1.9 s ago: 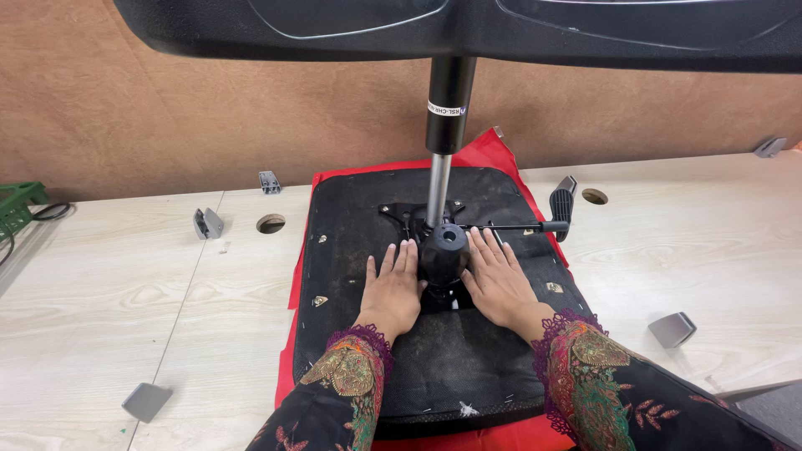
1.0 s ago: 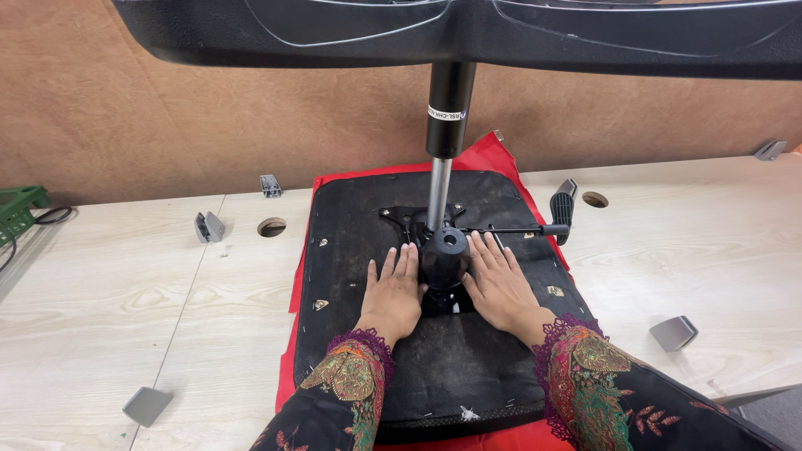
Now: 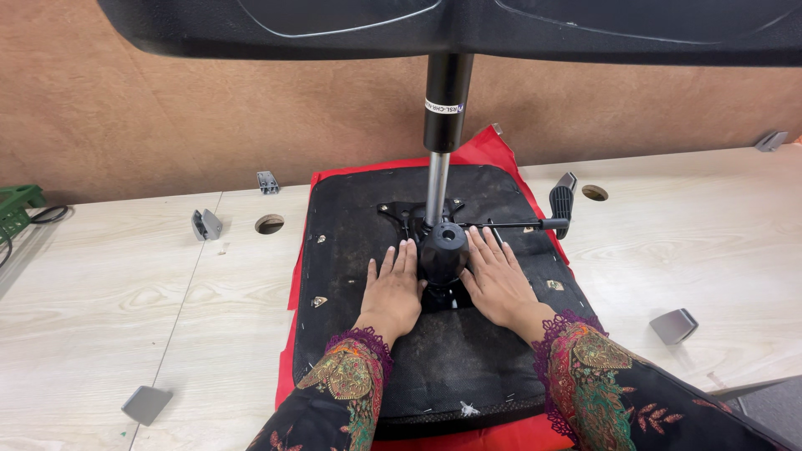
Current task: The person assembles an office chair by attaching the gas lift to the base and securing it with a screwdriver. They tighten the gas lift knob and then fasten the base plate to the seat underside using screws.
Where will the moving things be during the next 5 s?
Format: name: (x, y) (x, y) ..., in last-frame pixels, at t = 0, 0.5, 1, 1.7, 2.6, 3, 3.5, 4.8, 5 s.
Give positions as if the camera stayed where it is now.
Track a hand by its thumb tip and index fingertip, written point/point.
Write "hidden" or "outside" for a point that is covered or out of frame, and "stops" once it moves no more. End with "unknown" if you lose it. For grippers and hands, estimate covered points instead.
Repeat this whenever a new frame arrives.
long silver-shaft screwdriver with black handle: hidden hidden (519, 273) (522, 274) (585, 260) (515, 240) (452, 239) (266, 265) (270, 293)
left hand: (423, 280)/(409, 240) (424, 287)/(409, 242) (424, 293)/(401, 254) (425, 294)/(403, 257) (419, 249)/(419, 241) (465, 239)/(466, 218) (393, 232)/(389, 205) (273, 277)/(261, 267) (276, 306)/(265, 294)
right hand: (463, 271)/(471, 233) (465, 266)/(471, 228) (518, 265)/(530, 256) (518, 273)/(529, 280) (568, 249)/(569, 261) (503, 245)/(515, 251) (474, 252)/(469, 245) (519, 226)/(523, 220) (508, 264)/(524, 255)

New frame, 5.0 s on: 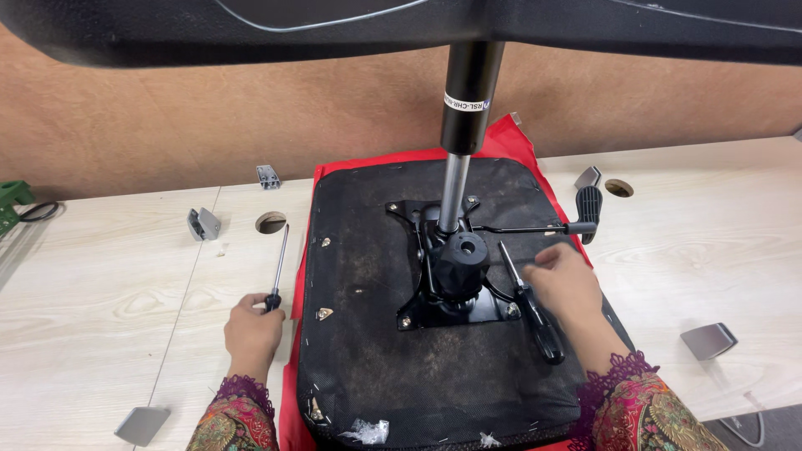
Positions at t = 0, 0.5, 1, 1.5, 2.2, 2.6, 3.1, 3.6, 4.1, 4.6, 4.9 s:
long silver-shaft screwdriver with black handle: (273, 298) (287, 310) stops
shorter screwdriver with glossy black handle: (528, 303) (531, 304) (585, 279) (598, 149) (516, 153) (512, 151) (498, 145) stops
left hand: (279, 313)/(268, 299) (294, 321)/(280, 311) (281, 249)/(270, 245) (425, 252)/(401, 227) (444, 267)/(419, 226) stops
right hand: (525, 270)/(542, 259) (520, 300)/(536, 283) (578, 288)/(569, 268) (600, 148)/(637, 114) (514, 149)/(534, 120) (509, 148)/(526, 116) (497, 146)/(516, 107) (502, 138)/(516, 108) (510, 130)/(510, 105) (500, 125)/(507, 107) (507, 124)/(509, 108)

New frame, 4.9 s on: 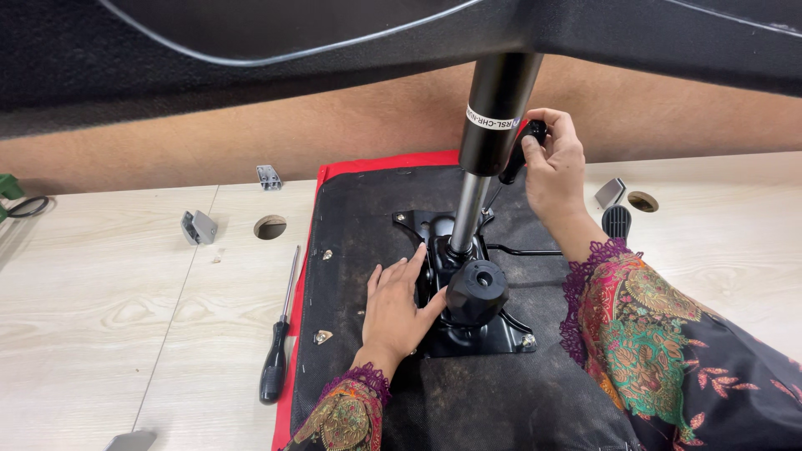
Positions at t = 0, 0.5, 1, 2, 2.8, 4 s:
right hand: (524, 135)/(527, 118) (508, 134)/(514, 114) (513, 137)/(519, 119) (522, 133)/(523, 118) (525, 134)/(523, 116) (513, 137)/(522, 120)

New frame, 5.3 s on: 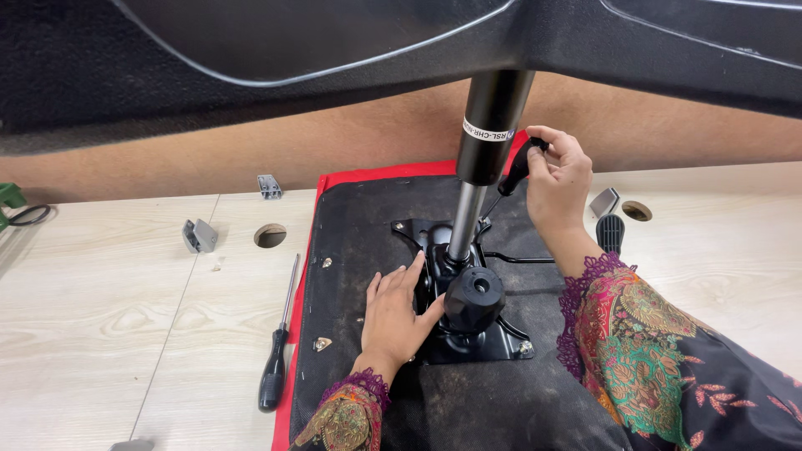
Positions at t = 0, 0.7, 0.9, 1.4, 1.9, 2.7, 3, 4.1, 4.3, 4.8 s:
right hand: (533, 147)/(528, 129) (536, 154)/(533, 135) (520, 158)/(532, 138) (530, 156)/(531, 135) (516, 161)/(519, 141) (517, 157)/(519, 137) (516, 160)/(522, 138) (508, 157)/(513, 143) (525, 159)/(521, 141) (511, 159)/(516, 147)

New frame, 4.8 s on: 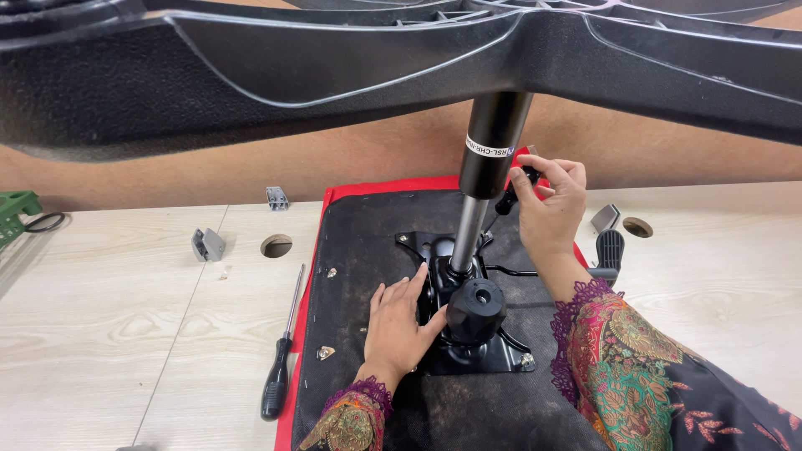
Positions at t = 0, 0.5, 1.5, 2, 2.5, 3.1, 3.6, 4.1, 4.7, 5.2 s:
right hand: (514, 170)/(519, 158) (526, 170)/(530, 153) (510, 174)/(518, 158) (531, 174)/(523, 155) (518, 173)/(516, 158) (525, 171)/(527, 155) (525, 177)/(529, 154) (506, 179)/(514, 160) (516, 176)/(520, 154) (533, 173)/(531, 155)

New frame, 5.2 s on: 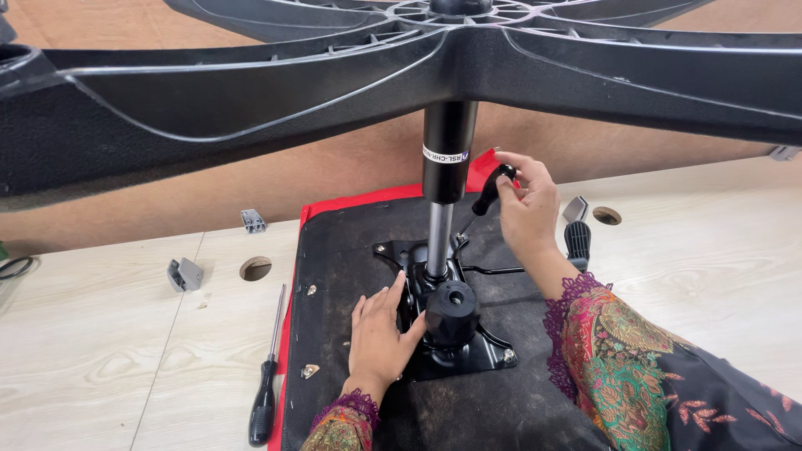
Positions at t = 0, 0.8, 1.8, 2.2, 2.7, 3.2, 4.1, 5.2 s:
right hand: (501, 177)/(497, 159) (497, 179)/(493, 160) (479, 181)/(485, 164) (496, 179)/(493, 161) (484, 182)/(488, 165) (498, 186)/(492, 171) (492, 189)/(496, 161) (482, 177)/(489, 161)

